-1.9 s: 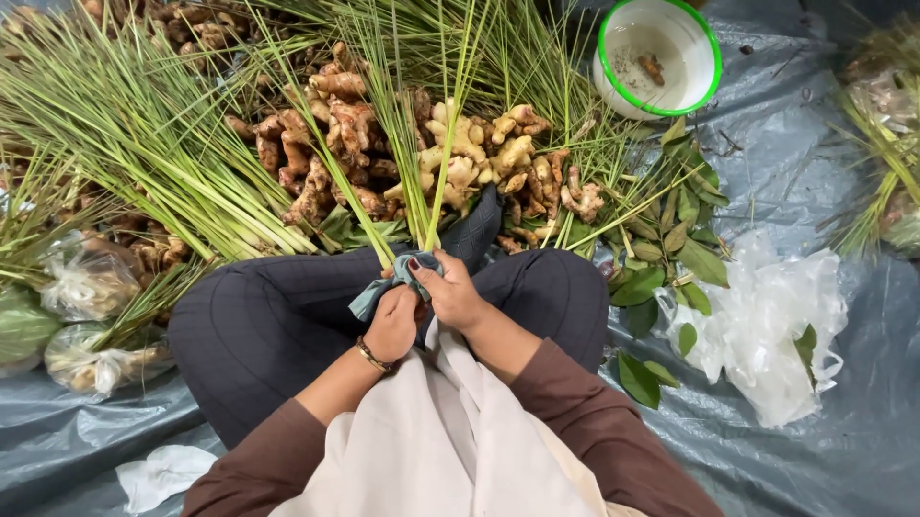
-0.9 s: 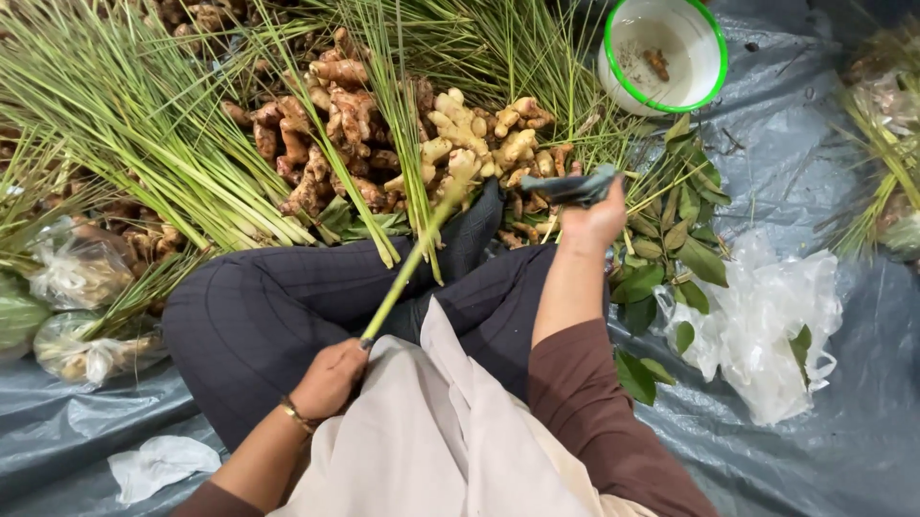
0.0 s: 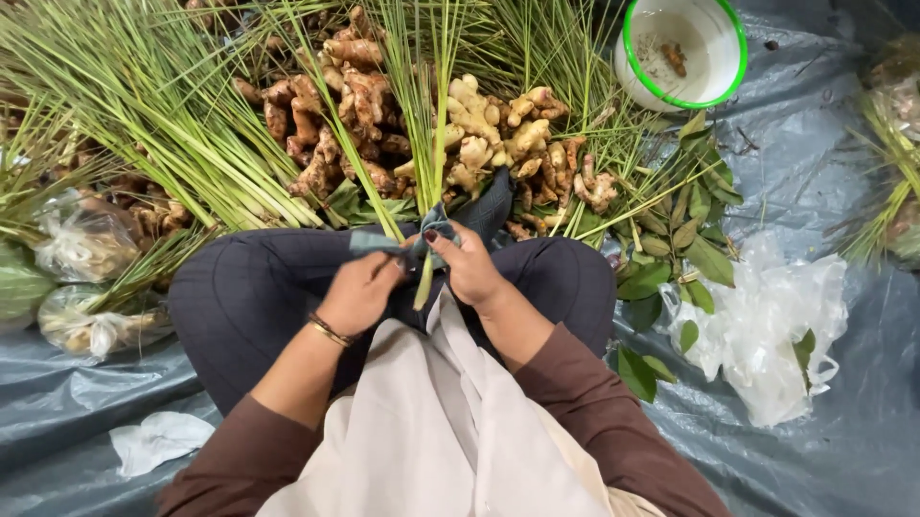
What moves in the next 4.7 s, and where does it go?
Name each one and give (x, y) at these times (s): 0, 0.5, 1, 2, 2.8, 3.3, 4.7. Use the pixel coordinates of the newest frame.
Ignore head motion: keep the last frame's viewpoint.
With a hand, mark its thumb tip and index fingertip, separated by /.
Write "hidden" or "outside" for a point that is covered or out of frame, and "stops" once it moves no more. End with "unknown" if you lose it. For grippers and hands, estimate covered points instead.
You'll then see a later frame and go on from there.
blue-grey cloth: (410, 241) (395, 263) (417, 236) (437, 241) (448, 232) (390, 230) (527, 172)
lemongrass stalk: (440, 151) (259, 183) (237, 194) (335, 141) stops
lemongrass stalk: hidden hidden hidden hidden (415, 136) (430, 141) (479, 229)
left hand: (399, 266)/(390, 281) (287, 186)/(314, 195) (352, 208)/(367, 208) (357, 204)/(332, 180) (408, 240)/(419, 253) (408, 248)/(416, 260) (359, 337)/(348, 356)
right hand: (417, 232)/(415, 235) (397, 279)/(383, 259) (417, 245)/(408, 234) (435, 256)/(449, 240) (446, 207)/(438, 207) (407, 241)/(400, 232) (565, 158)/(555, 156)

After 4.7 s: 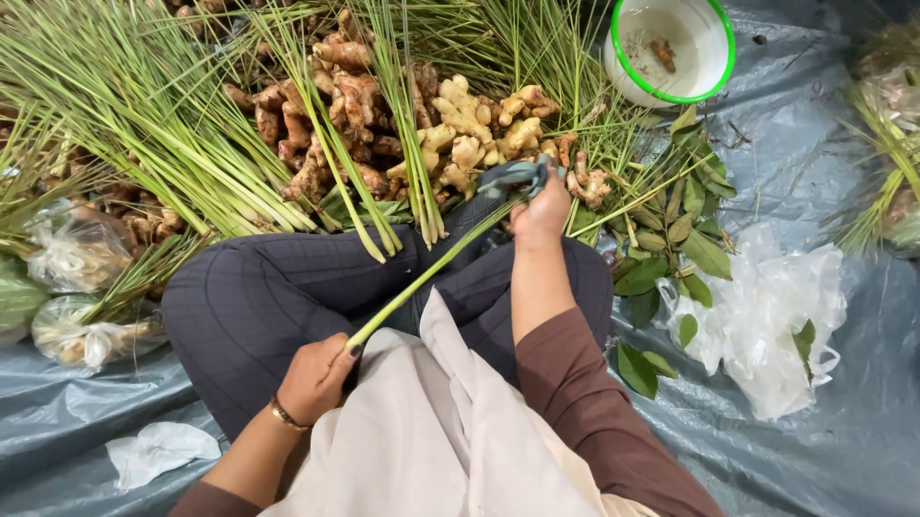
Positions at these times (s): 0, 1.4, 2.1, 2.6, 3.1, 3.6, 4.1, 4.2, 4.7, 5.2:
blue-grey cloth: (517, 178) (385, 273) (390, 260) (476, 204) (513, 183) (490, 191) (410, 222) (426, 222) (487, 182) (575, 165)
lemongrass stalk: (471, 236) (274, 205) (264, 216) (262, 185) (331, 158) hidden hidden hidden hidden hidden
lemongrass stalk: hidden hidden hidden hidden hidden (403, 136) (450, 128) (481, 149) (505, 202) (441, 216)
left hand: (354, 346)/(343, 365) (334, 227)/(354, 241) (314, 222)/(334, 227) (285, 193)/(307, 201) (369, 195)/(350, 173) (432, 237)/(415, 234) (412, 231)/(423, 239) (423, 251)/(432, 264) (419, 292)/(419, 317) (345, 317)/(354, 342)
right hand: (555, 163)/(545, 162) (382, 288)/(394, 283) (396, 251)/(394, 267) (483, 192)/(476, 202) (526, 173)/(515, 179) (512, 172)/(494, 188) (418, 223)/(411, 255) (424, 216)/(420, 239) (501, 179)/(483, 204) (616, 163)/(591, 161)

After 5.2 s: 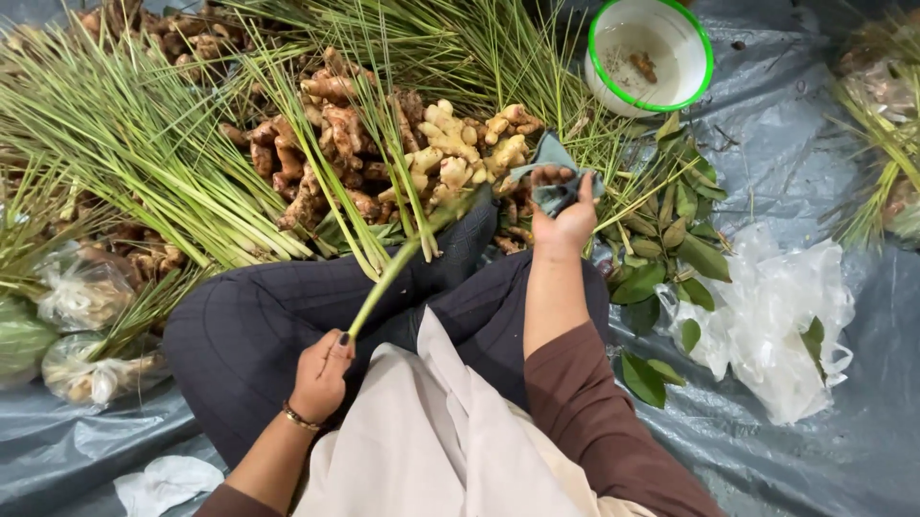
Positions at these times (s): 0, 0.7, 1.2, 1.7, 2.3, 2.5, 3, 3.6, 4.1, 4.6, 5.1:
blue-grey cloth: (555, 175) (423, 257) (394, 298) (401, 279) (480, 208) (462, 197) (438, 224) (427, 233) (398, 255) (412, 244) (393, 245)
lemongrass stalk: (428, 233) (430, 169) (256, 248) (275, 195) (319, 179) (319, 179) hidden hidden hidden hidden hidden
lemongrass stalk: hidden hidden hidden hidden hidden hidden (400, 160) (401, 168) (384, 152) (355, 154) (392, 159)
left hand: (341, 336)/(352, 360) (374, 277)/(380, 269) (248, 231)/(282, 263) (343, 250)/(358, 254) (347, 242)/(334, 226) (339, 243)/(336, 226) (359, 245)/(365, 236) (391, 267)/(399, 257) (395, 258)/(395, 252) (379, 250)/(380, 260) (399, 258)/(400, 266)
right hand: (594, 170)/(569, 170) (414, 252)/(417, 281) (384, 313)/(383, 315) (378, 289)/(392, 302) (476, 221)/(491, 209) (449, 223)/(459, 204) (433, 230)/(433, 225) (448, 220)/(452, 216) (413, 267)/(409, 246) (433, 248)/(434, 229) (404, 273)/(397, 264)

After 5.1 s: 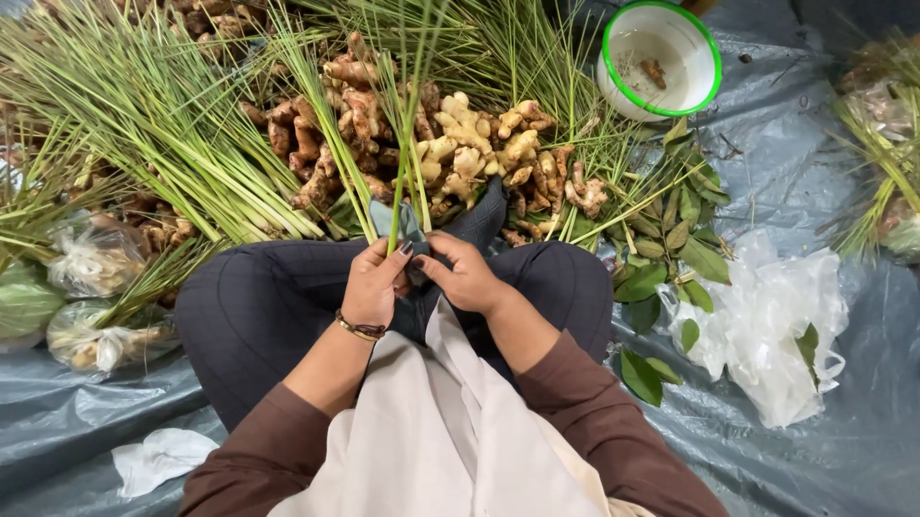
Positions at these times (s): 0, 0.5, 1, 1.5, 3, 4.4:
blue-grey cloth: (402, 230) (386, 235) (399, 245) (461, 212) (433, 243) (482, 197)
lemongrass stalk: (407, 144) (384, 151) (465, 165) (492, 203) (448, 172) (262, 189)
left hand: (408, 244)/(408, 252) (404, 250)/(411, 259) (423, 274)/(433, 284) (416, 293)/(417, 325) (433, 291)/(433, 311) (321, 199)/(341, 212)
right hand: (413, 259)/(406, 250) (403, 269)/(390, 252) (426, 245)/(420, 239) (484, 196)/(475, 202) (452, 224)/(440, 218) (473, 193)/(468, 214)

